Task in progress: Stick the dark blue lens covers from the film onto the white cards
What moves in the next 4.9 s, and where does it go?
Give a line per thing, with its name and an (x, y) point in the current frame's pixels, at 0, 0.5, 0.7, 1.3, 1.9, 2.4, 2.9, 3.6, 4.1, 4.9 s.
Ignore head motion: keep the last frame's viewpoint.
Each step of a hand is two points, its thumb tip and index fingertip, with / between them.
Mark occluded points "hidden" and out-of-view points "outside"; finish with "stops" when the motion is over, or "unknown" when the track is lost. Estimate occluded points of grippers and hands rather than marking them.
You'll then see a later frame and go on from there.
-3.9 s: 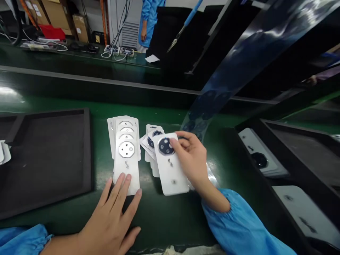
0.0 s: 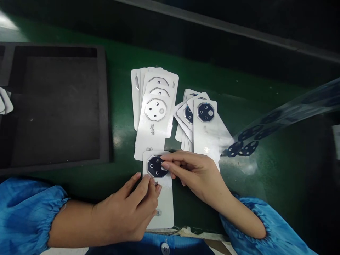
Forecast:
white card: (159, 189) (158, 190) (157, 190) (164, 188) (204, 135) stops
white card: (152, 129) (152, 129) (152, 129) (152, 129) (158, 181) (158, 182) (155, 179) (158, 188) stops
dark blue lens cover: (157, 166) (156, 165) (158, 165) (165, 167) (210, 116) stops
dark blue lens cover: hidden hidden hidden hidden hidden hidden (236, 137) (189, 156) (162, 167) (162, 167)
clear film strip with lens covers: (284, 115) (284, 115) (284, 115) (284, 115) (284, 115) outside outside (278, 100) stops
left hand: (156, 207)/(160, 188) (155, 207)/(160, 189) (156, 208)/(161, 190) (155, 200)/(171, 182) (151, 202)/(172, 188) (156, 204)/(180, 191) (152, 199)/(172, 186) (162, 220)/(170, 193) (153, 210)/(162, 194) (156, 208)/(161, 194)
right hand: (162, 163)/(158, 159) (157, 169)/(162, 158) (153, 171)/(168, 145) (175, 162)/(189, 163) outside (238, 144)/(239, 121) (243, 140)/(240, 138) (213, 169)/(211, 176) (168, 161)/(173, 177) (166, 162)/(170, 175)

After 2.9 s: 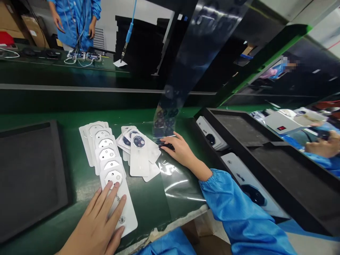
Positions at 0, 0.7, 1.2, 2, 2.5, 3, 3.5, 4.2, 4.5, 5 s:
white card: (118, 201) (122, 208) (123, 207) (124, 208) (126, 209) (127, 209) (129, 210) (129, 214) (129, 215) (146, 158)
white card: (112, 166) (112, 166) (112, 166) (112, 166) (112, 166) (112, 166) (112, 166) (112, 166) (112, 166) (119, 190)
dark blue lens cover: (167, 146) (135, 170) (125, 190) (125, 190) (124, 189) (124, 190) (124, 189) (126, 190) (125, 189) (147, 144)
clear film strip with lens covers: (171, 103) (165, 123) stops
left hand: (119, 221)/(128, 198) (129, 234)/(130, 205) (121, 230)/(125, 211) (122, 226)/(125, 212) (121, 226)/(124, 211) (122, 226)/(124, 211) (122, 225)/(124, 211) (122, 225)/(124, 213) (123, 227)/(124, 216) (126, 225)/(126, 201)
right hand: (162, 147)/(162, 146) (131, 169)/(137, 175) (120, 179)/(129, 191) (120, 181)/(126, 191) (121, 180)/(126, 190) (120, 182)/(126, 190) (120, 182)/(126, 191) (117, 181)/(130, 186) (111, 192)/(132, 178) (147, 133)/(148, 137)

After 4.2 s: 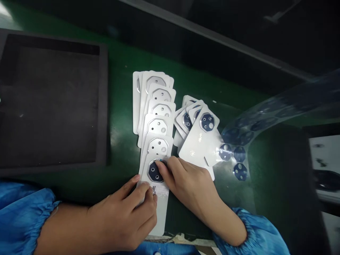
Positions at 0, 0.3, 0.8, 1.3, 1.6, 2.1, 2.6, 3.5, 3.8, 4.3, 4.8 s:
white card: (153, 194) (151, 193) (212, 155) (192, 156) stops
white card: (157, 149) (157, 149) (157, 174) (155, 196) (154, 196) (153, 198) (153, 201) (159, 194) stops
dark blue lens cover: (157, 171) (156, 169) (223, 135) (195, 137) stops
dark blue lens cover: hidden hidden hidden hidden hidden (258, 157) (185, 219) (153, 172) stops
clear film strip with lens covers: (268, 113) (268, 113) (268, 113) outside outside outside (258, 124) stops
left hand: (151, 212)/(156, 200) (151, 213)/(154, 202) (159, 219)/(164, 193) (158, 224)/(165, 202) (159, 221)/(164, 200) (156, 220)/(164, 200) (153, 219)/(160, 200) outside/(163, 198) (157, 240)/(158, 200) (154, 231)/(158, 200) (156, 232)/(159, 201)
right hand: (159, 164)/(170, 174) (149, 173)/(174, 166) (260, 123)/(244, 127) (255, 147)/(249, 132) (229, 156)/(228, 136) (251, 160)/(246, 162) (193, 211)/(173, 164) (164, 172)/(163, 161) (164, 173)/(162, 163) stops

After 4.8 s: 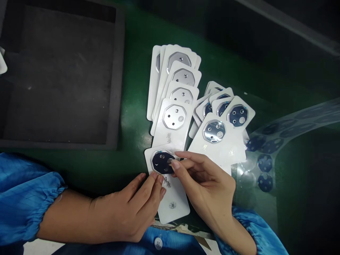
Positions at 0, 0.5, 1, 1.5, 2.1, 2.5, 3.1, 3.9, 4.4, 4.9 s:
white card: (167, 183) (167, 184) (163, 183) (162, 183) (158, 179) (237, 153) (226, 151) stops
white card: (170, 135) (170, 135) (170, 135) (170, 135) (170, 135) (167, 141) (161, 187) stops
dark blue lens cover: (164, 162) (163, 162) (159, 161) (158, 160) (155, 157) (252, 124) (233, 129) stops
dark blue lens cover: hidden hidden hidden hidden hidden hidden hidden hidden (282, 131) outside
clear film strip with lens covers: (299, 119) (299, 119) (299, 119) (299, 119) (299, 119) (299, 119) outside outside outside (295, 90)
left hand: (160, 219)/(166, 190) (159, 219)/(165, 191) (157, 217)/(165, 191) (156, 218)/(164, 191) (159, 223)/(167, 196) (154, 205)/(174, 186) (160, 218)/(171, 194) (163, 216)/(172, 193) (162, 216)/(171, 192) (162, 219)/(172, 194)
right hand: (175, 162)/(174, 155) (173, 162)/(172, 155) (163, 166)/(165, 155) (164, 150)/(176, 140) (157, 163)/(178, 170) (276, 134)/(307, 115) (261, 145)/(269, 119) (260, 132)/(262, 109) (273, 130)/(266, 125) outside

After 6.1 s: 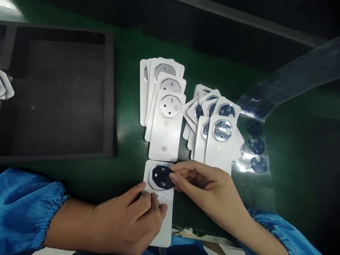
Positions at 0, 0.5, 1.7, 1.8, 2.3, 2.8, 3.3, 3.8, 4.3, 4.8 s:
white card: (158, 203) (159, 203) (155, 202) (155, 208) (213, 155) stops
white card: (167, 126) (167, 126) (167, 126) (167, 126) (173, 119) (167, 191) (165, 190) stops
dark blue lens cover: (163, 177) (161, 179) (159, 175) (157, 180) (221, 134) (218, 136) stops
dark blue lens cover: hidden hidden hidden hidden hidden hidden hidden (287, 147) outside outside
clear film strip with lens covers: (276, 85) (276, 85) (276, 85) (276, 85) (276, 85) (339, 52) outside outside hidden hidden
left hand: (157, 223)/(167, 207) (157, 223)/(168, 207) (155, 220)/(167, 209) (158, 229)/(169, 216) (159, 179)/(174, 155) (159, 194)/(179, 182) (157, 198)/(171, 188) (156, 196)/(170, 186) (156, 201)/(169, 186) (156, 201)/(169, 186)
right hand: (169, 177)/(168, 172) (167, 179)/(166, 174) (149, 184)/(169, 165) (147, 189)/(169, 173) (244, 122)/(249, 103) (271, 155)/(268, 134) (265, 150)/(264, 135) (270, 147)/(276, 149) outside outside

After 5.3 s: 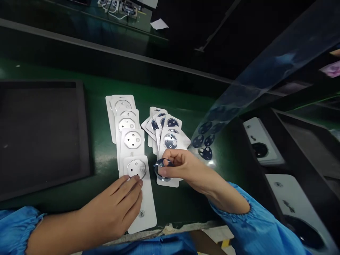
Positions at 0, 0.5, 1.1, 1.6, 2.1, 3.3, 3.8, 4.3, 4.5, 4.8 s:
white card: (140, 193) (139, 192) (138, 195) (141, 192) (141, 192) (141, 191) (141, 192) (141, 193) (142, 197) (162, 183)
dark blue lens cover: (163, 169) (142, 167) (135, 188) (139, 170) (138, 171) (137, 170) (138, 170) (137, 170) (138, 172) (161, 158)
left hand: (135, 207)/(144, 196) (135, 206)/(141, 197) (127, 190)/(124, 175) (135, 211)/(139, 209) (135, 210)/(141, 202) (135, 208)/(141, 201) (134, 207)/(140, 198) (131, 215)/(142, 200) (129, 215)/(143, 200) (127, 205)/(143, 189)
right hand: (156, 178)/(165, 166) (153, 155)/(147, 171) (142, 178)/(138, 167) (142, 165)/(142, 162) (141, 166)/(140, 163) (141, 166)/(140, 163) (139, 167)/(144, 158) (134, 162)/(143, 158) (132, 166)/(145, 158) (167, 145)/(168, 144)

